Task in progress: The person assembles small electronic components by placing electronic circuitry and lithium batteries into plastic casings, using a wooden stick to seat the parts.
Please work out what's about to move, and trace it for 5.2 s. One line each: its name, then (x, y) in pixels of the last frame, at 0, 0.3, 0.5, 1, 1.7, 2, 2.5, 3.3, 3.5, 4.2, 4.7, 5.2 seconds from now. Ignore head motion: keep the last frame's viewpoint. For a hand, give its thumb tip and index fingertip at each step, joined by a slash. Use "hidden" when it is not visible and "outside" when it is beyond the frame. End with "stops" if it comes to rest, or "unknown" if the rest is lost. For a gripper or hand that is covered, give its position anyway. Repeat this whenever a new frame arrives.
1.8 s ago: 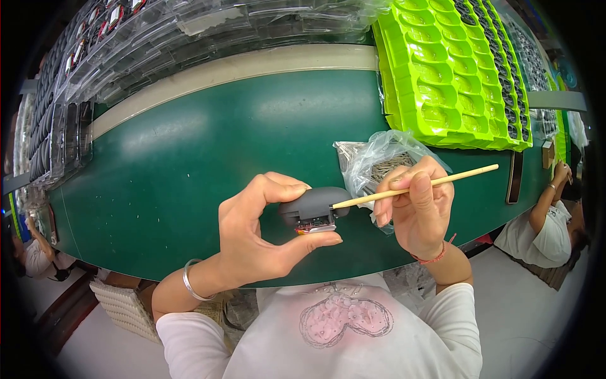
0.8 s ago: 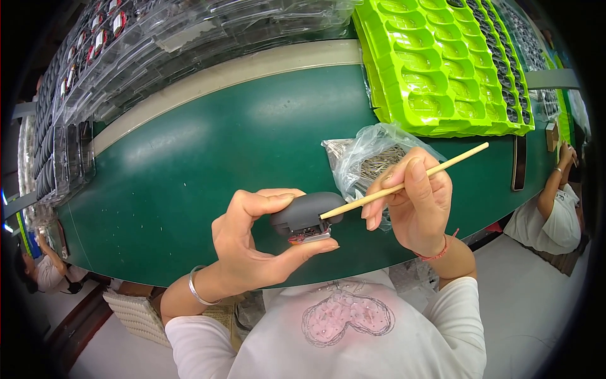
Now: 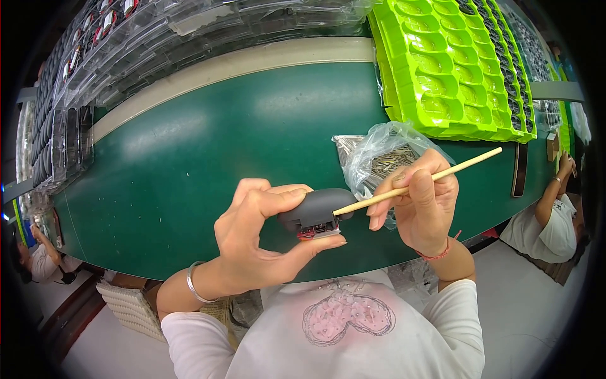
wooden stick: (418, 183) (421, 192) (432, 183) (384, 206) (387, 213) (389, 210) (394, 209) (390, 210) (392, 213) outside (494, 122) (401, 196)
assembled dark gray earbud case: (316, 211) (319, 212) (314, 207) (322, 209) (339, 200) (285, 131) outside outside stops
earbud case insert with battery: (130, 5) (130, 5) (130, 5) (130, 5) (130, 5) (130, 5) (109, 11) (74, 28) (100, 96) (288, 179) (284, 195) (310, 212)
dark gray oval case lid: hidden hidden hidden hidden hidden outside outside outside outside outside (445, 63) (347, 206)
left hand: (326, 241)/(297, 196) (330, 245)/(305, 204) (331, 244)/(294, 192) (327, 224)/(303, 195) (323, 222)/(309, 177) (275, 159)/(260, 107) outside unknown
right hand: (419, 176)/(405, 183) (425, 188)/(409, 188) (463, 169)/(430, 177) (347, 218)/(332, 188) (336, 225)/(341, 194) (351, 215)/(347, 171) (368, 205)/(352, 176) (359, 209)/(348, 181) (360, 216)/(350, 186) outside (439, 97)/(452, 84) (340, 221)/(345, 182)

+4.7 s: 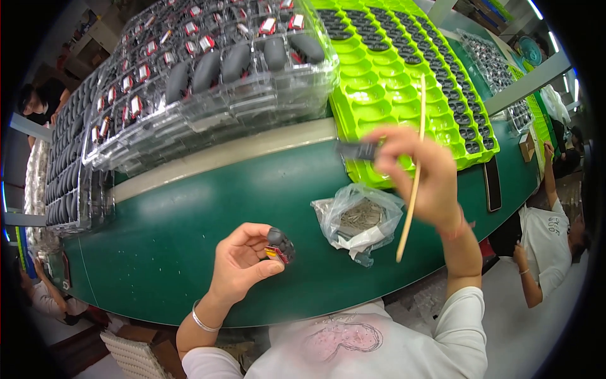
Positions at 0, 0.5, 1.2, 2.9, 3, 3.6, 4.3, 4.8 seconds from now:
wooden stick: (418, 169) (361, 237) (354, 243) (351, 255) (356, 250) (376, 220) (367, 253) (366, 255)
earbud case insert with battery: (279, 246) (299, 257) (300, 254) (307, 280) (306, 280) (293, 263) (306, 274) (306, 275)
dark gray oval case lid: (358, 150) (316, 246) (319, 247) (322, 265) (319, 263) (301, 246) (310, 256) (312, 256)
left hand: (282, 267)/(276, 235) (297, 277)/(296, 243) (292, 265)/(300, 239) (321, 291)/(311, 260) (322, 289)/(306, 263) (308, 276)/(285, 244) (321, 290)/(299, 254) (322, 293)/(299, 255)
right hand: (373, 164)/(381, 152) (321, 261)/(318, 233) (326, 265)/(315, 230) (320, 281)/(323, 257) (321, 278)/(327, 256) (354, 225)/(356, 217) (326, 271)/(327, 258) (326, 275)/(326, 261)

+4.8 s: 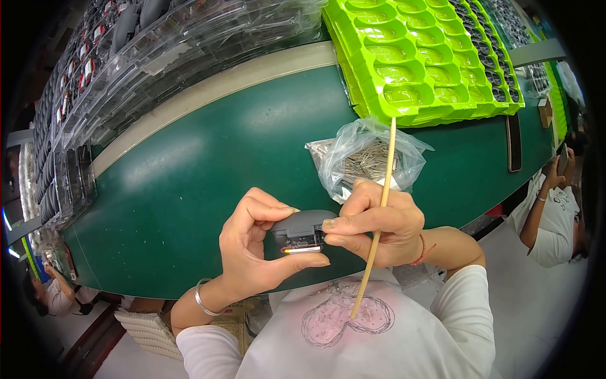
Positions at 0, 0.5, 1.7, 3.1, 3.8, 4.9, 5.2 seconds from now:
wooden stick: (380, 218) (343, 211) (382, 177) (378, 237) (404, 174) (375, 189) (364, 192)
earbud case insert with battery: (302, 240) (270, 230) (283, 234) (320, 295) (329, 273) (298, 211) (303, 212)
dark gray oval case lid: (305, 221) (264, 215) (281, 215) (327, 290) (333, 268) (304, 198) (315, 200)
left hand: (322, 263)/(290, 216) (296, 249)/(247, 211) (305, 258)/(261, 209) (322, 255)/(295, 248) (322, 288)/(346, 275) (276, 213)/(298, 184) (286, 220)/(303, 199)
right hand: (326, 243)/(326, 227) (312, 230)/(308, 208) (397, 161)/(370, 176) (346, 248)/(341, 253) (407, 181)/(388, 166) (348, 209)/(337, 190) (330, 224)/(325, 191)

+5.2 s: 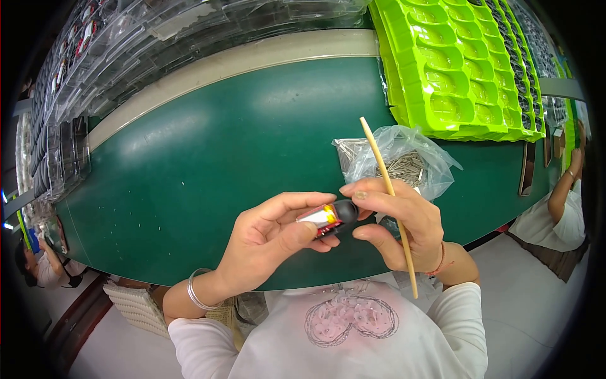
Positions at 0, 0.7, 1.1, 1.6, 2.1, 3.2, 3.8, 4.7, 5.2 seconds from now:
wooden stick: (396, 205) (378, 222) (378, 228) (375, 237) (368, 242) (390, 222) (418, 232) (406, 232) (405, 232)
earbud case insert with battery: (327, 218) (342, 242) (340, 235) (349, 257) (342, 256) (342, 234) (366, 246) (104, 11) (109, 12)
dark gray oval case lid: (341, 206) (318, 242) (319, 233) (326, 258) (339, 244) (328, 227) (365, 234) (105, 4) (106, 10)
left hand: (308, 226)/(325, 200) (332, 263)/(319, 221) (331, 261)/(315, 214) (338, 279)/(323, 235) (339, 267)/(338, 209) (332, 252)/(327, 207) (351, 256)/(365, 221) (112, 5)/(100, 10) (100, 33)/(93, 51)
right hand: (353, 233)/(357, 199) (338, 259)/(348, 225) (334, 264)/(352, 234) (334, 274)/(351, 246) (329, 261)/(356, 240) (345, 247)/(354, 207) (367, 247)/(383, 215) (370, 226)/(370, 211) (373, 223)/(371, 210)

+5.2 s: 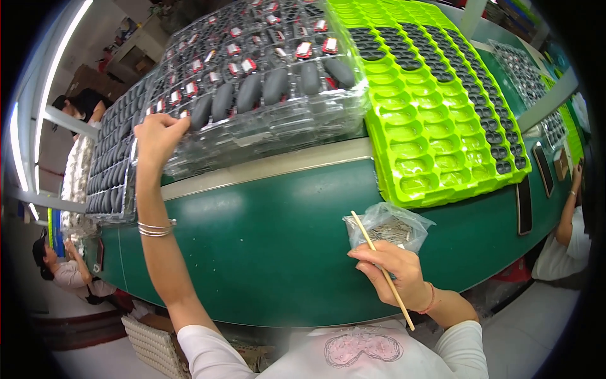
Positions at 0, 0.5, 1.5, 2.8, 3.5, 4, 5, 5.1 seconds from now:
wooden stick: (383, 268) (376, 269) (441, 76) (383, 249) (383, 251) (383, 252) (380, 262) (379, 263)
earbud case insert with battery: hidden (278, 214) (317, 243) (319, 254) (326, 261) (329, 265) (333, 277) (334, 281)
dark gray oval case lid: (411, 64) (411, 64) (408, 62) (344, 254) (346, 258) (349, 262) (347, 275) (342, 277)
left hand: (186, 121)/(178, 130) (267, 228)/(266, 210) (320, 261)/(322, 236) (314, 264)/(326, 241) (319, 278)/(329, 245) (319, 287)/(329, 251) (324, 296)/(316, 272) (329, 298)/(318, 269)
right hand: (363, 265)/(357, 253) (356, 268)/(350, 256) (421, 76)/(422, 69) (351, 263)/(346, 234) (346, 267)/(345, 239) (347, 271)/(344, 243) (342, 279)/(339, 253) (341, 282)/(335, 257)

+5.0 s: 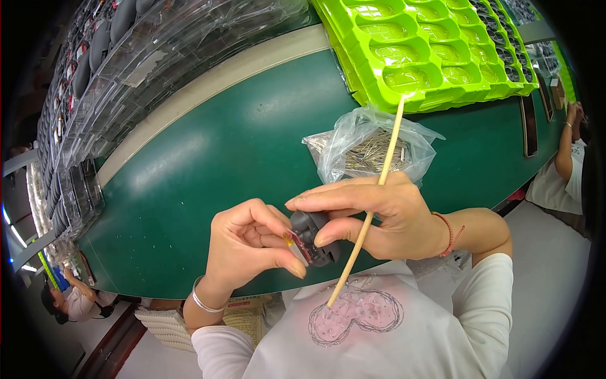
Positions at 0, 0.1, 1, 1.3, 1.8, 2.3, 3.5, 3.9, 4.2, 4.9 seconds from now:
wooden stick: (374, 207) (373, 208) (364, 215) (364, 214) (366, 217) (369, 192) (377, 197) (372, 203) (367, 215) (359, 229)
earbud case insert with battery: (305, 239) (307, 246) (293, 243) (292, 228) (290, 231) (277, 199) (254, 192) (241, 180) stops
dark gray oval case lid: (325, 235) (319, 236) (303, 221) (305, 208) (312, 206) (291, 172) stops
tiny wire spring: hidden hidden hidden hidden hidden hidden (324, 207) (315, 218) (308, 224) (307, 232)
left hand: (300, 264)/(280, 231) (306, 266)/(281, 225) (317, 267)/(292, 206) (303, 250)/(280, 197) (301, 262)/(279, 212) (287, 225)/(268, 187) (265, 214)/(247, 190) (295, 232)/(296, 217) (301, 234)/(295, 228) (297, 241)/(300, 235)
right hand: (320, 239)/(305, 202) (318, 244)/(301, 209) (318, 243)/(297, 205) (317, 242)/(291, 189) (317, 233)/(295, 184) (314, 208)/(304, 187) (341, 211)/(341, 204) (335, 217)/(333, 213) (322, 231)/(323, 224) (315, 242)/(320, 233)

